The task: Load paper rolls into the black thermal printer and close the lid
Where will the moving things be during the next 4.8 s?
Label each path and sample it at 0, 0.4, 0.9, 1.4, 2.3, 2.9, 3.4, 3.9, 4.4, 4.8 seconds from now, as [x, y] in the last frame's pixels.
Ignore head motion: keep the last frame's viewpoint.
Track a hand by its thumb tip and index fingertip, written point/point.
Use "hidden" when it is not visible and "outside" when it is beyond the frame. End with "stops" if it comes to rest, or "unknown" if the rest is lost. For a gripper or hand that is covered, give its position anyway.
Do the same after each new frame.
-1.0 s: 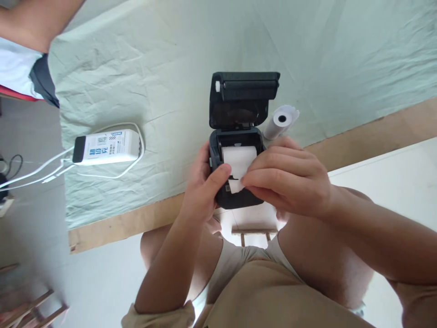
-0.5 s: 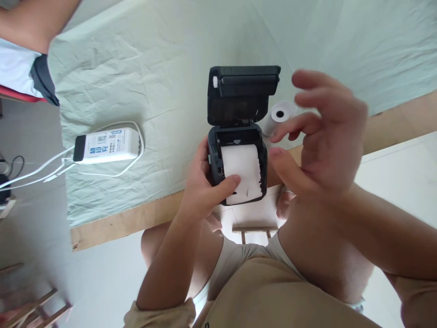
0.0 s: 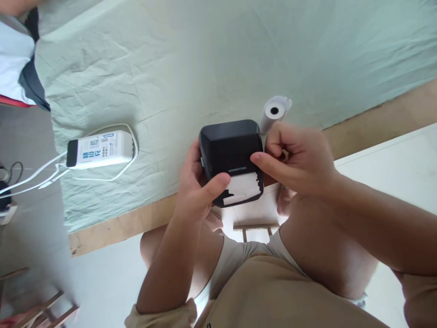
white paper roll with wide black core: [242, 186] [242, 186] [242, 186] [242, 186] [239, 157] [342, 70] [333, 81] [315, 88] [316, 89] [320, 85]
left hand: [231, 174]/[219, 146] [226, 162]/[221, 144] [196, 144]/[213, 148] [202, 146]/[214, 153] [207, 142]/[225, 145] [199, 142]/[213, 152] stops
right hand: [250, 156]/[286, 159] [243, 158]/[277, 153] [249, 167]/[273, 159] [248, 173]/[278, 162] [249, 153]/[244, 149] unknown

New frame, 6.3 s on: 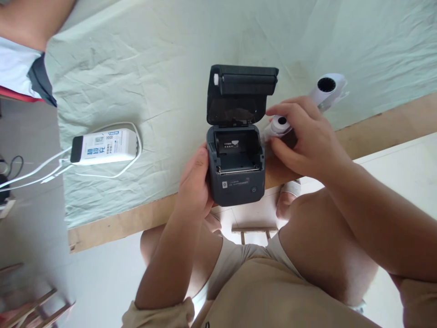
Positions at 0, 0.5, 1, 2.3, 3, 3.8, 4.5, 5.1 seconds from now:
black thermal printer: [236, 160] [237, 161] [237, 163] [235, 162] [236, 165] [235, 165] [227, 160] [233, 162]
white paper roll with narrow core: [278, 126] [283, 119] [237, 147] [236, 162] [243, 186] stops
left hand: [203, 142]/[221, 150] [204, 143]/[223, 144] [223, 151]/[225, 144] [236, 172]/[219, 137] [238, 181]/[218, 139] [224, 159]/[225, 143] [194, 141]/[215, 147] [206, 142]/[217, 149]
right hand: [275, 139]/[264, 116] [274, 135]/[272, 92] [248, 143]/[246, 150] [239, 193]/[248, 195] [260, 155]/[258, 125] [246, 160]/[238, 128] [254, 150]/[245, 123] [257, 154]/[256, 154]

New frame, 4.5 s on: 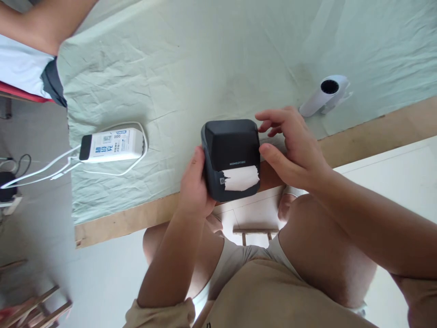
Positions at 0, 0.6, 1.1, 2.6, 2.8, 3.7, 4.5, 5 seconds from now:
black thermal printer: [231, 159] [237, 160] [241, 161] [235, 158] [235, 158] [235, 158] [237, 164] [235, 163]
white paper roll with wide black core: [322, 97] [322, 97] [322, 97] [315, 96] [333, 89] [238, 160] [244, 187] [244, 187]
white paper roll with narrow core: [240, 179] [240, 179] [245, 158] [276, 124] stops
left hand: [199, 139]/[219, 146] [211, 141]/[222, 148] [228, 153]/[237, 150] [220, 143]/[227, 141] [219, 145]/[226, 142] [240, 164]/[222, 136] [229, 163]/[228, 141] [205, 142]/[220, 153]
right hand: [258, 149]/[250, 123] [261, 153]/[261, 152] [248, 155]/[240, 146] [249, 150]/[248, 141] [243, 156]/[240, 147] [249, 183]/[248, 178] [255, 160]/[287, 170] [254, 171]/[277, 158]

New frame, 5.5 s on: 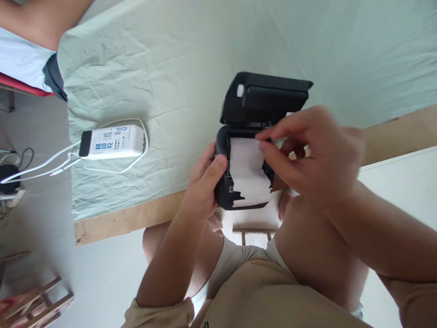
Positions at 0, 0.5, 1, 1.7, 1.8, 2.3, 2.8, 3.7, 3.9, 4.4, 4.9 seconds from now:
white paper roll with wide black core: [247, 157] [264, 163] [291, 133] [323, 97] [322, 98] [328, 98] stops
white paper roll with narrow core: [284, 124] [284, 124] [284, 124] [284, 124] [284, 124] [285, 124] [284, 124] [250, 156] [248, 166] [248, 166] [252, 190]
left hand: [223, 145]/[236, 146] [229, 149]/[240, 154] [220, 145]/[234, 147] [222, 146]/[234, 147] [222, 146]/[234, 147] [223, 146]/[233, 144] [225, 146]/[236, 144] [233, 152]/[238, 144] [233, 153]/[237, 144] [247, 173]/[225, 134] [246, 180]/[227, 138]
right hand: [264, 142]/[268, 143] [270, 141]/[277, 134] unknown

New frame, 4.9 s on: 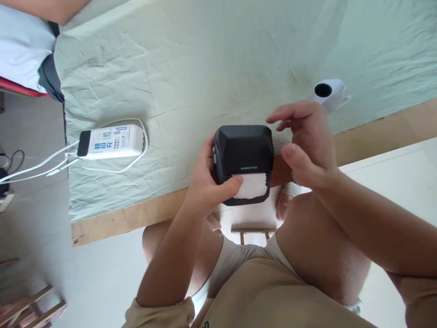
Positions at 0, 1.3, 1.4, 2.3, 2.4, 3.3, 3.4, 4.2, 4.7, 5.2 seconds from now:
white paper roll with wide black core: [326, 94] [326, 94] [326, 94] [326, 94] [326, 94] [326, 94] [326, 94] [255, 146] [242, 162] [243, 163]
white paper roll with narrow core: [251, 185] [250, 176] [250, 176] [251, 163] [257, 152] [277, 131] stops
left hand: [245, 176]/[226, 136] [215, 138]/[225, 147] [217, 139]/[225, 148] [229, 147]/[234, 138] [228, 147]/[230, 138] [221, 146]/[228, 140] [222, 146]/[228, 142] [223, 146]/[228, 143] [223, 146]/[226, 142] [248, 170]/[227, 141]
right hand: [281, 151]/[272, 121] [256, 163]/[270, 137] unknown

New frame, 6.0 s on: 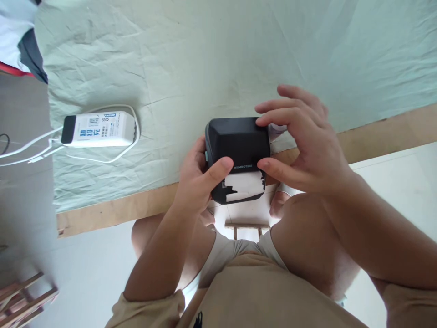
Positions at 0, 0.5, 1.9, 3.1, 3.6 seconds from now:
white paper roll with wide black core: [243, 184] [243, 184] [243, 184] hidden [330, 108]
left hand: [230, 160]/[228, 136] [230, 161]/[232, 138] [209, 137]/[217, 147] [225, 137]/[234, 136] [224, 133]/[235, 134]
right hand: [254, 161]/[256, 129] [249, 165]/[251, 114] [255, 156]/[264, 140] unknown

